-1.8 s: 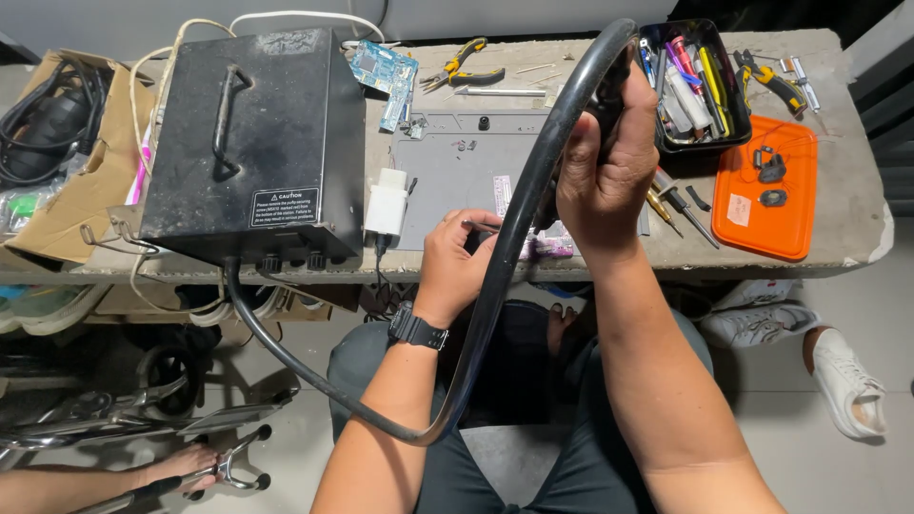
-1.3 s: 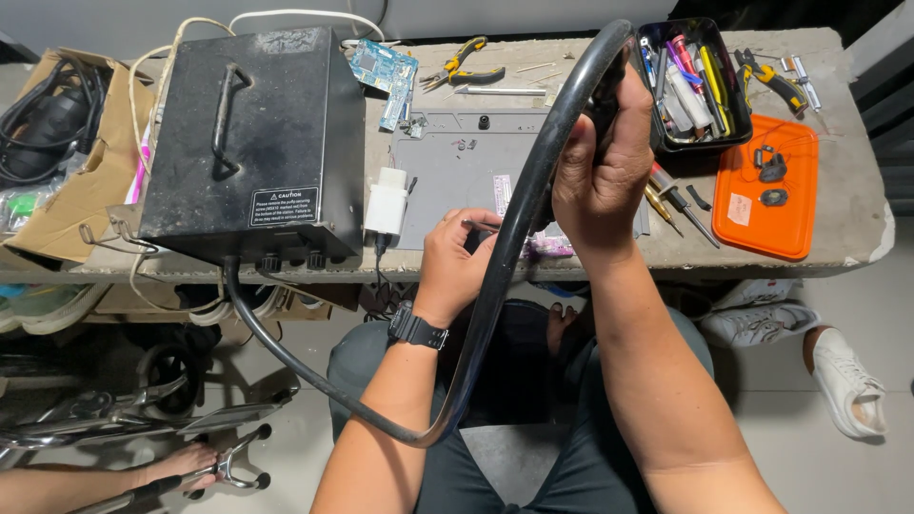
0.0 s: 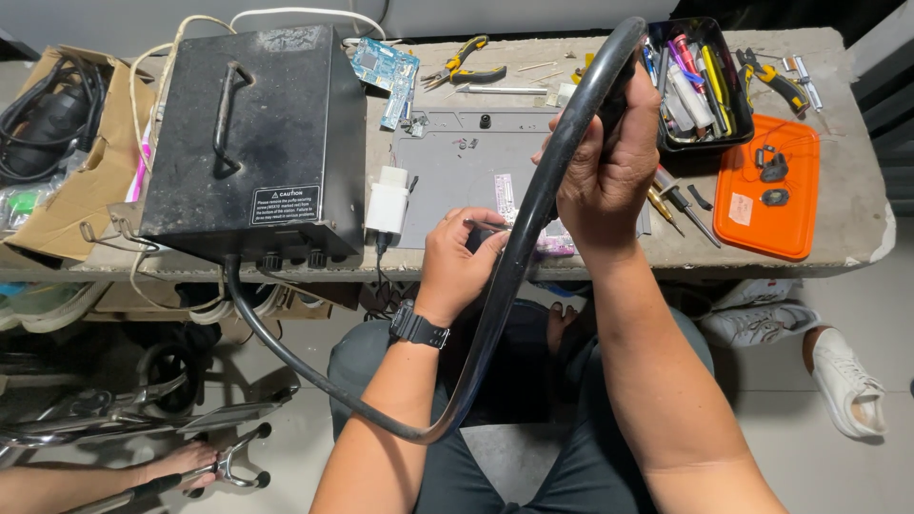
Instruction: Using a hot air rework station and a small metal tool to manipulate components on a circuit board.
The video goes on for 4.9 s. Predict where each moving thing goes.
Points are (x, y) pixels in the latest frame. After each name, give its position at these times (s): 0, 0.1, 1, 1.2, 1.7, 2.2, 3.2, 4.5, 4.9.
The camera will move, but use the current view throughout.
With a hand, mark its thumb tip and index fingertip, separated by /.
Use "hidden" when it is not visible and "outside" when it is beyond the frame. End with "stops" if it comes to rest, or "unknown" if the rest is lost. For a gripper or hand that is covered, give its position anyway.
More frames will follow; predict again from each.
black hot air gun with hose: (610, 117) (610, 114) (612, 114) (615, 111) (608, 111) (615, 142) (524, 83) (569, 92) (598, 48)
metal tweezers: (486, 226) (485, 226) (485, 224) (485, 224) (483, 225) (474, 213) (452, 205) (451, 174) (417, 115)
small metal board component: hidden hidden hidden hidden hidden hidden (468, 182) (457, 147) hidden
left hand: (503, 234)/(500, 224) (504, 234)/(499, 225) (504, 234)/(501, 224) (504, 234)/(499, 225) (501, 235)/(501, 226) (487, 220)/(479, 212) (447, 209)/(449, 211) (455, 168)/(455, 164) (417, 134)/(426, 131)
right hand: (594, 122)/(621, 54) (593, 120)/(616, 56) (593, 119)/(625, 52) (598, 117)/(621, 56) (591, 117)/(617, 56) (647, 90)/(711, 21) (486, 89)/outside (536, 96)/(554, 1) (560, 54)/outside

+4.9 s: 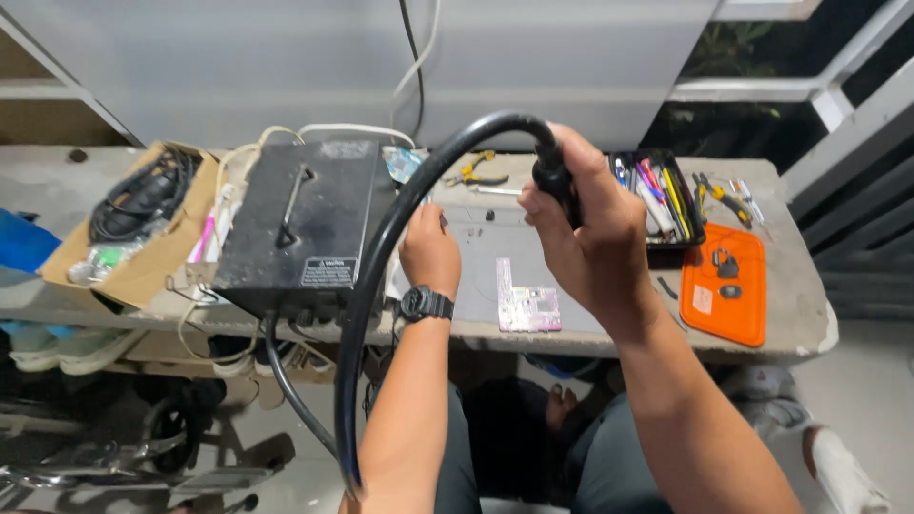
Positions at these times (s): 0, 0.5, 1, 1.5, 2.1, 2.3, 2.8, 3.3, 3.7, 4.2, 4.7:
black hot air gun with hose: (556, 186) (552, 190) (558, 214) (541, 212) (558, 219) (560, 216) (561, 214) (560, 211) stops
metal tweezers: (436, 210) (475, 258) (476, 294) (480, 285) (475, 290) (470, 293) (489, 293) stops
left hand: (435, 224)/(442, 222) (488, 259)/(479, 256) (485, 295)/(483, 294) (487, 289)/(484, 283) (488, 295)/(486, 287) (488, 304)/(486, 288) (497, 297)/(491, 291) (499, 297)/(494, 295) (498, 298)/(494, 293) (499, 298)/(495, 290) (506, 296)/(496, 288)
right hand: (534, 186)/(547, 134) (533, 194)/(544, 144) (544, 203)/(556, 160) (531, 204)/(542, 168) (562, 211)/(581, 173) (555, 214)/(566, 173) (557, 209)/(567, 169) (556, 210)/(566, 172) (553, 213)/(564, 172) (552, 214)/(560, 176) (544, 212)/(557, 174)

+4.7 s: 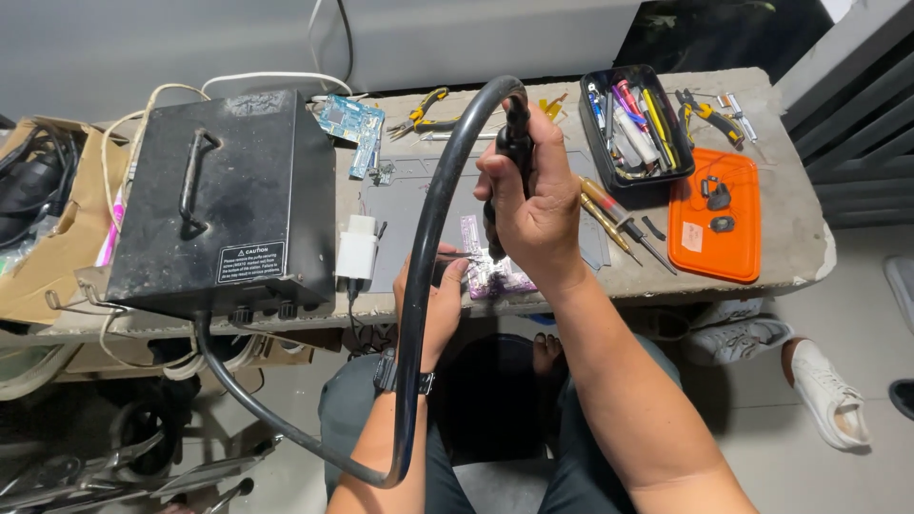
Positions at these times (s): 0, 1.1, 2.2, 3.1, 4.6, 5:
left hand: (469, 259)/(457, 251) (462, 261)/(459, 256) (467, 259)/(456, 254) (464, 263)/(458, 255) (468, 264)/(462, 254) (459, 276)/(463, 257)
right hand: (495, 157)/(507, 104) (509, 156)/(514, 102) (491, 157)/(503, 106) (506, 157)/(517, 104) (508, 153)/(518, 104) (517, 154)/(532, 96)

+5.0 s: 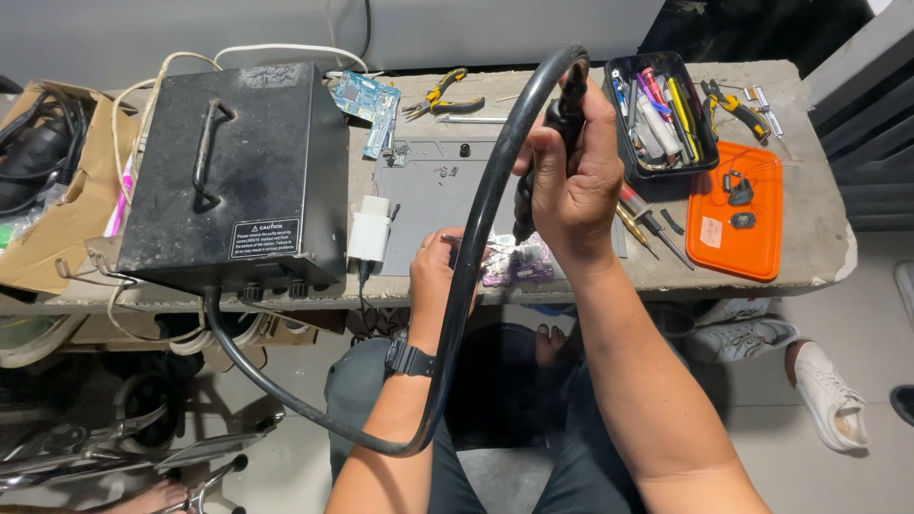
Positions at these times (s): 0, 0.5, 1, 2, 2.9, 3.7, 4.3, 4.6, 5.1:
left hand: (472, 262)/(477, 242) (482, 252)/(472, 241) stops
right hand: (549, 135)/(566, 75) (543, 134)/(559, 81) (534, 140)/(543, 86) (540, 139)/(554, 82) (545, 135)/(561, 80) (540, 138)/(549, 84) (544, 139)/(555, 87) (534, 139)/(554, 85) (541, 140)/(561, 86)

